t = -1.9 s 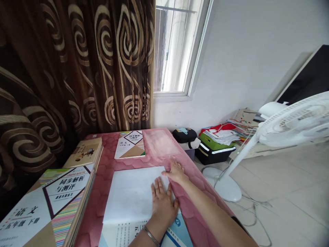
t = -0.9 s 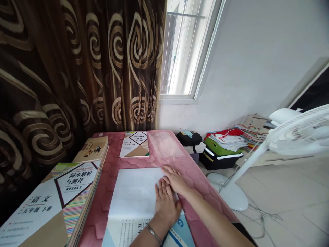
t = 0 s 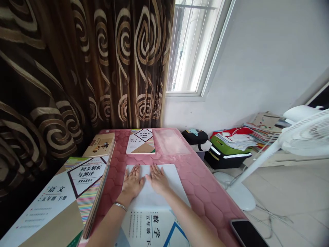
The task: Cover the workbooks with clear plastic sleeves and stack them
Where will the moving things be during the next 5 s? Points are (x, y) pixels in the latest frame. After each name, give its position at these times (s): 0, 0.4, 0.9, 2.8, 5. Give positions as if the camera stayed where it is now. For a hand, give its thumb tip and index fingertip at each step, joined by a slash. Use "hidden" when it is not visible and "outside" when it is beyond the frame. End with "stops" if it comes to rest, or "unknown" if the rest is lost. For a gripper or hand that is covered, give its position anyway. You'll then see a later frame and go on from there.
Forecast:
blue and white math workbook: (154, 209) (155, 209) (156, 209) (157, 201) (169, 199)
clear plastic book sleeve: (153, 185) (152, 184) (153, 184) (127, 197) (167, 195)
left hand: (142, 177)/(140, 167) (131, 174)/(130, 166) (147, 176)/(147, 166) (112, 185)/(112, 187) (178, 191)/(170, 174)
right hand: (147, 174)/(150, 166) (166, 172)/(169, 165) (153, 173)/(155, 165) (181, 160)/(178, 159) (180, 173)/(175, 173)

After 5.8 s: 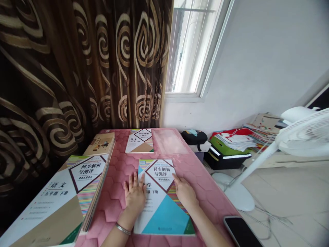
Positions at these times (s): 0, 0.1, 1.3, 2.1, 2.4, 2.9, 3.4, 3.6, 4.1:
blue and white math workbook: (162, 196) (158, 194) (158, 194) (153, 193) (155, 193) (157, 194) (157, 192) (158, 170) (149, 176)
clear plastic book sleeve: (160, 192) (156, 192) (156, 192) (152, 191) (154, 190) (155, 191) (155, 189) (156, 168) (150, 169)
left hand: (142, 185)/(142, 174) (140, 184)/(140, 173) (153, 199)/(151, 183) (144, 209)/(144, 192) (144, 209)/(144, 191) (143, 208)/(143, 191) (142, 202)/(143, 189) (146, 178)/(147, 166) (152, 188)/(154, 184)
right hand: (177, 181)/(172, 174) (175, 181)/(171, 173) (173, 181)/(168, 172) (159, 204)/(163, 189) (165, 201)/(167, 188) (172, 188)/(174, 188) (167, 184)/(164, 180) (163, 164)/(159, 161) (162, 186)/(152, 182)

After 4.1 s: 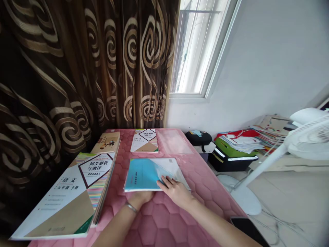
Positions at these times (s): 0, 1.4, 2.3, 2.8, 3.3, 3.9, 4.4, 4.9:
blue and white math workbook: (155, 174) (160, 191) stops
clear plastic book sleeve: (155, 168) (158, 169) (157, 155) (155, 154) (156, 157) (157, 161) stops
left hand: (159, 186)/(160, 182) (129, 212)/(134, 210) (133, 177)/(132, 170) (135, 181)/(134, 173) (135, 180)/(134, 172) (135, 180)/(134, 172) (145, 219)/(151, 200) (144, 202)/(147, 205)
right hand: (168, 184)/(159, 180) (192, 215)/(184, 210) (179, 143)/(178, 145) (170, 137)/(170, 139) (170, 138)/(170, 136) (175, 217)/(167, 200) (174, 215)/(168, 201) (175, 204)/(170, 207)

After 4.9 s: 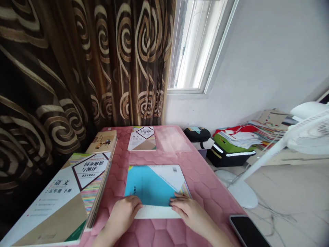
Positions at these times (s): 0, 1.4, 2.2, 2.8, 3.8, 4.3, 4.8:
left hand: (140, 204)/(143, 207) (133, 145)/(132, 145) (133, 172)/(130, 161) (133, 170)/(130, 161) (135, 171)/(130, 164) stops
right hand: (172, 205)/(167, 208) (142, 180)/(138, 170) (138, 185)/(134, 178) (153, 173)/(151, 169) (177, 164)/(180, 160) (179, 166)/(179, 165) (178, 168)/(179, 167)

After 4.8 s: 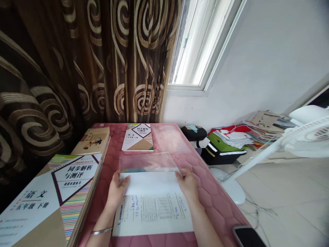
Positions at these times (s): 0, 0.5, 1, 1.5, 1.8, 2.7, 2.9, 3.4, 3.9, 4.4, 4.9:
left hand: (129, 176)/(123, 170) (128, 177)/(123, 169) (135, 186)/(142, 182) (140, 187)/(146, 180) (140, 187)/(145, 180) (154, 181)/(153, 172) (162, 180)/(161, 170) (162, 179)/(161, 169) (163, 180)/(162, 170) (163, 182)/(161, 171) (160, 179)/(158, 171)

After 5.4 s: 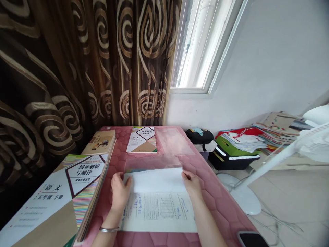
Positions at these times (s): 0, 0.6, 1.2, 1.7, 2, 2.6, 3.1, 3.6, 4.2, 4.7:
left hand: (128, 177)/(124, 174) (127, 177)/(121, 175) (126, 179)/(121, 178) (126, 178)/(121, 177) (125, 178)/(122, 177) (126, 177)/(125, 184) stops
right hand: (182, 172)/(180, 172) (182, 172)/(179, 172) (181, 172)/(181, 178) (183, 171)/(181, 174) (182, 172)/(182, 178) (183, 171)/(183, 176) (182, 172)/(182, 179) (181, 174)/(182, 182) stops

